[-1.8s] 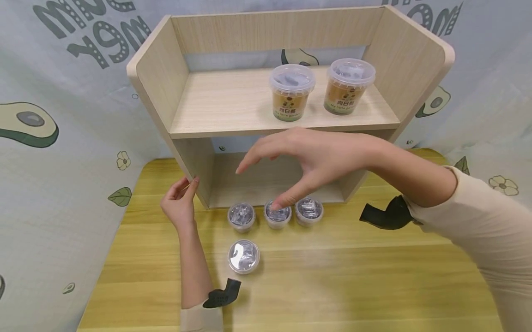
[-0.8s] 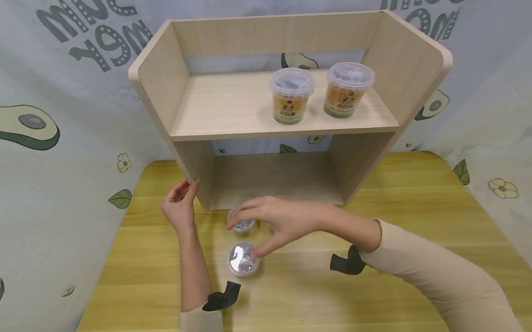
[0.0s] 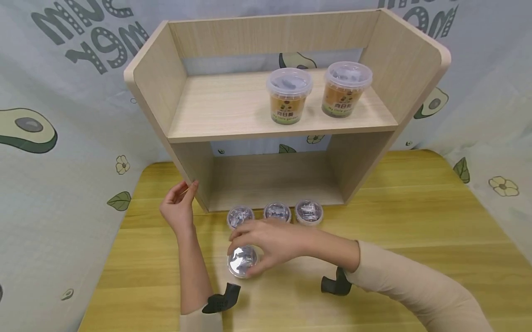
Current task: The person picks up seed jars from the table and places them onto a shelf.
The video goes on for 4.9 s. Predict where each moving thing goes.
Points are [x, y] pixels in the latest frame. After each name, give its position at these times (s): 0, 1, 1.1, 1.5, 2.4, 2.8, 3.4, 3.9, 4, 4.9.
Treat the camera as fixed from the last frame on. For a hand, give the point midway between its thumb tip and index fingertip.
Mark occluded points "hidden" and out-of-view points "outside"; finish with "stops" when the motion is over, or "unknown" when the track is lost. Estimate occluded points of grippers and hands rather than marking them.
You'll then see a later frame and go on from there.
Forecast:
right hand: [246, 268] [249, 287] [249, 287] [249, 284] [248, 274] [245, 272] [245, 272] [244, 272] [244, 271] [242, 267]

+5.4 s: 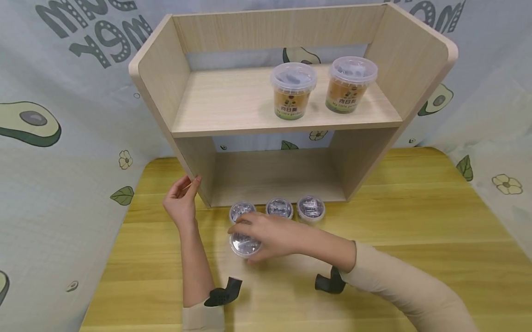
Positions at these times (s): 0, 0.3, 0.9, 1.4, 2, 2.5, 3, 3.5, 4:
large seed jar with yellow label: [246, 243] [249, 235] [250, 226] [246, 208] [242, 184] [236, 150] [233, 131] [225, 113] hidden
right hand: [247, 249] [250, 242] [253, 234] [250, 215] [243, 188] [235, 152] [230, 131] [220, 109] unknown

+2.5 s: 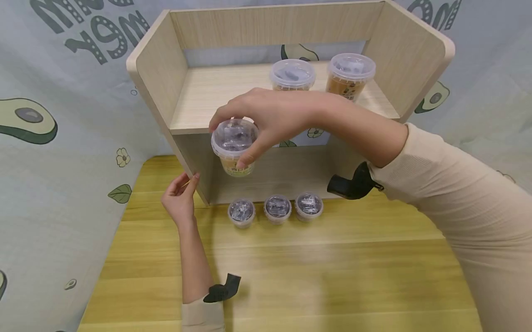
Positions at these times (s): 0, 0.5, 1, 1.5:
large seed jar with yellow label: [235, 148] [232, 129] [224, 110] hidden
right hand: [234, 149] [229, 128] [219, 106] unknown

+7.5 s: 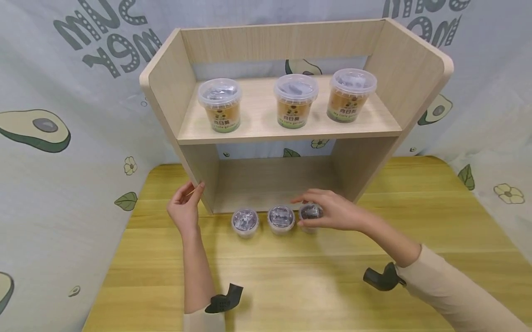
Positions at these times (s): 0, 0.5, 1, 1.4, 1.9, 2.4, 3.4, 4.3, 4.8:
small clear seed jar: [311, 217] [311, 217] [312, 218] [313, 219] [313, 219] [313, 220] [315, 214] [323, 194] [323, 189]
right hand: [306, 215] [312, 215] [313, 219] [314, 219] [313, 219] [314, 220] [315, 215] [326, 195] [326, 189]

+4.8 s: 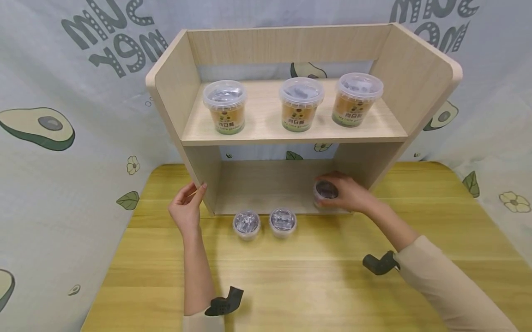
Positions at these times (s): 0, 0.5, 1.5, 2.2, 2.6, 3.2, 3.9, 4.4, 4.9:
right hand: [329, 193] [330, 191] [331, 190] [331, 185] [329, 184] [325, 197] [322, 223] [321, 228] [318, 231]

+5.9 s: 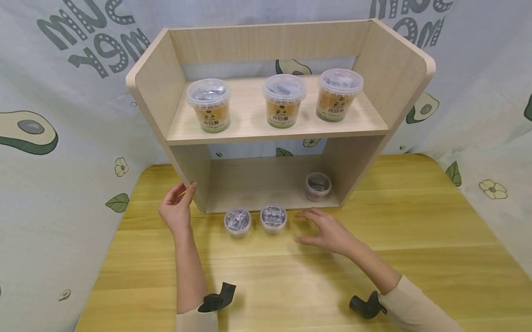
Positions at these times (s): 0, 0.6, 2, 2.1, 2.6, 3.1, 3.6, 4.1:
small clear seed jar: [274, 219] [274, 219] [272, 219] [272, 219] [274, 213] [277, 208] [276, 191] [278, 188]
right hand: [305, 230] [300, 224] [273, 220] [273, 220] [275, 214] [278, 209] [278, 192] [280, 187]

